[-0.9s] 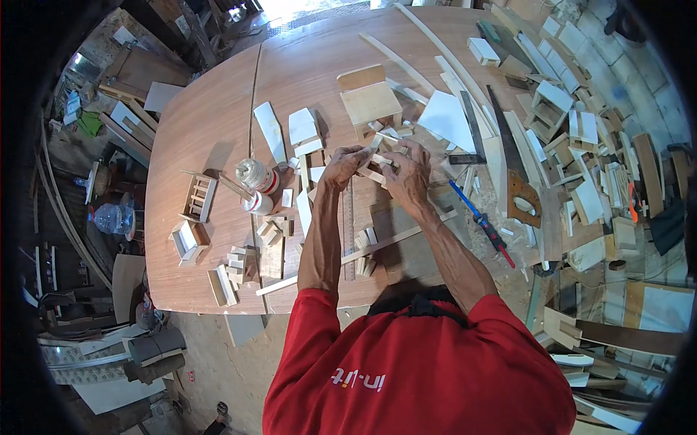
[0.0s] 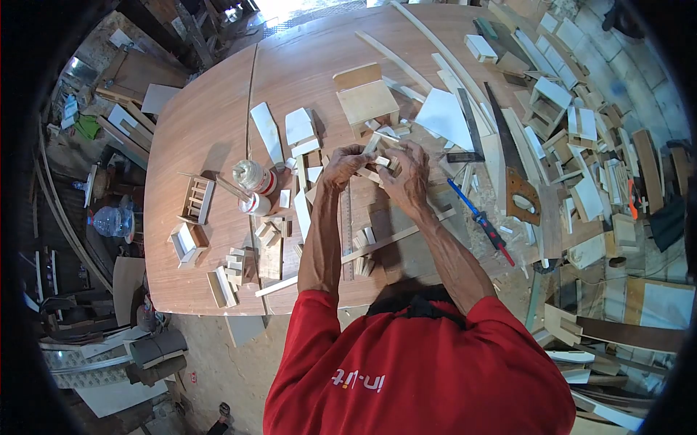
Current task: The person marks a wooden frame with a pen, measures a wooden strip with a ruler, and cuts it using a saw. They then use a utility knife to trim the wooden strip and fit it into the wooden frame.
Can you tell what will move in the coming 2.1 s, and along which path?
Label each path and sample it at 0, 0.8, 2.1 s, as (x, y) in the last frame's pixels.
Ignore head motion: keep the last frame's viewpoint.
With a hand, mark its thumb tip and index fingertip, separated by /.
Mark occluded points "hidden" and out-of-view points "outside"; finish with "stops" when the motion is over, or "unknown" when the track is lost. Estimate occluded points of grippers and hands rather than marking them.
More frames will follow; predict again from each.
right hand: (383, 169)/(389, 152) (398, 159)/(411, 155) (388, 165)/(391, 155)

